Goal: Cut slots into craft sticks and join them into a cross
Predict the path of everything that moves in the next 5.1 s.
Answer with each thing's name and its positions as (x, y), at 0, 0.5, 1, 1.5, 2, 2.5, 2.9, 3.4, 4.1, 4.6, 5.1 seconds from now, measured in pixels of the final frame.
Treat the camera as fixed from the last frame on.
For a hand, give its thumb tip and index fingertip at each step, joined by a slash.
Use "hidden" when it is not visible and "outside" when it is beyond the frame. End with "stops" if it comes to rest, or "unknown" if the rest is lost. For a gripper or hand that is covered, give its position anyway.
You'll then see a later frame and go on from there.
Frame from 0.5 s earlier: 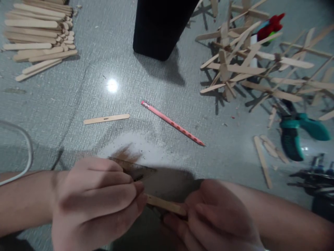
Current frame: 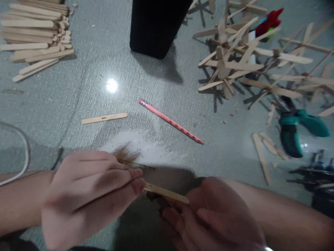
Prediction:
yellow utility knife: hidden (249, 200) (241, 171) (225, 188) (215, 186) (216, 192) (210, 198) (215, 191) (209, 197) (210, 194) (210, 199)
wooden craft stick: (154, 189) (143, 142) (145, 143) (143, 150) stops
left hand: (123, 187)/(133, 174) (141, 154)/(141, 155) (136, 150)/(152, 135) (138, 154)/(157, 136) (142, 157)/(156, 135) stops

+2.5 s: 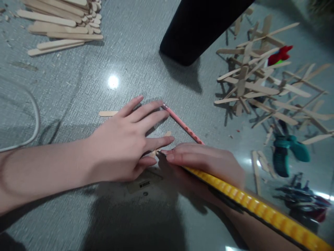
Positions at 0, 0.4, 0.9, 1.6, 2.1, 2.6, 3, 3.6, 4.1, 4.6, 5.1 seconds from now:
yellow utility knife: (245, 202) (239, 208) (244, 202) (236, 207) (241, 204) (237, 209) (238, 206) (239, 207) (258, 191) (269, 186) (280, 191)
wooden craft stick: (155, 151) (155, 152) (155, 152) (155, 152) (155, 152) (155, 152) (155, 152) (155, 152) (157, 152) (159, 151) (163, 152)
left hand: (154, 157)/(171, 137) (156, 157)/(170, 137) (155, 157)/(169, 138) (156, 157)/(171, 137) (153, 158)/(169, 138) (154, 158)/(169, 137) (153, 158)/(169, 138) (154, 159)/(171, 136) (152, 157)/(160, 142) (155, 157)/(148, 156) (157, 159)/(156, 160)
right hand: (172, 163)/(168, 168) (171, 165)/(167, 174) (173, 163)/(169, 173) (171, 166)/(167, 172) (172, 163)/(167, 172) (171, 166)/(167, 171) (170, 165)/(164, 172) (172, 166)/(168, 174) (185, 159)/(183, 163) (188, 159)/(188, 160) (191, 160)/(189, 163)

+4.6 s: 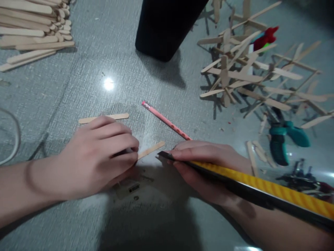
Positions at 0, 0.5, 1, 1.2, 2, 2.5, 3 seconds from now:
yellow utility knife: (248, 185) (259, 189) (256, 183) (259, 181) (239, 194) (225, 193) (202, 206)
left hand: (139, 161)/(133, 161) (136, 165)/(141, 164) (136, 159)/(139, 162) (139, 165)/(148, 167) (131, 140)/(135, 152) (129, 140)/(135, 152) (138, 141)/(138, 149)
right hand: (173, 161)/(169, 162) (175, 161)/(170, 165) (178, 157)/(176, 161) (179, 156)/(176, 159) (161, 159)/(152, 165) (157, 162)/(149, 163) (154, 163)/(144, 164)

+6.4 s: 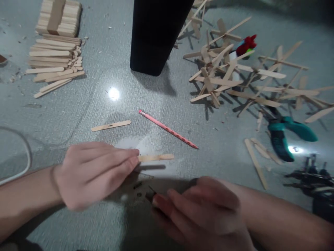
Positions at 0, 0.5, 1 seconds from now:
left hand: (125, 165)/(132, 166) (127, 168)/(132, 177) (140, 152)/(143, 156)

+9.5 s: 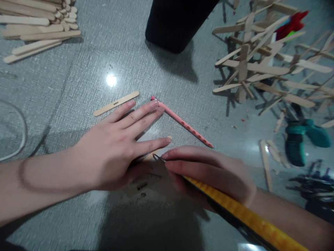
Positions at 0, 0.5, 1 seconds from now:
yellow utility knife: hidden (217, 216) (226, 214)

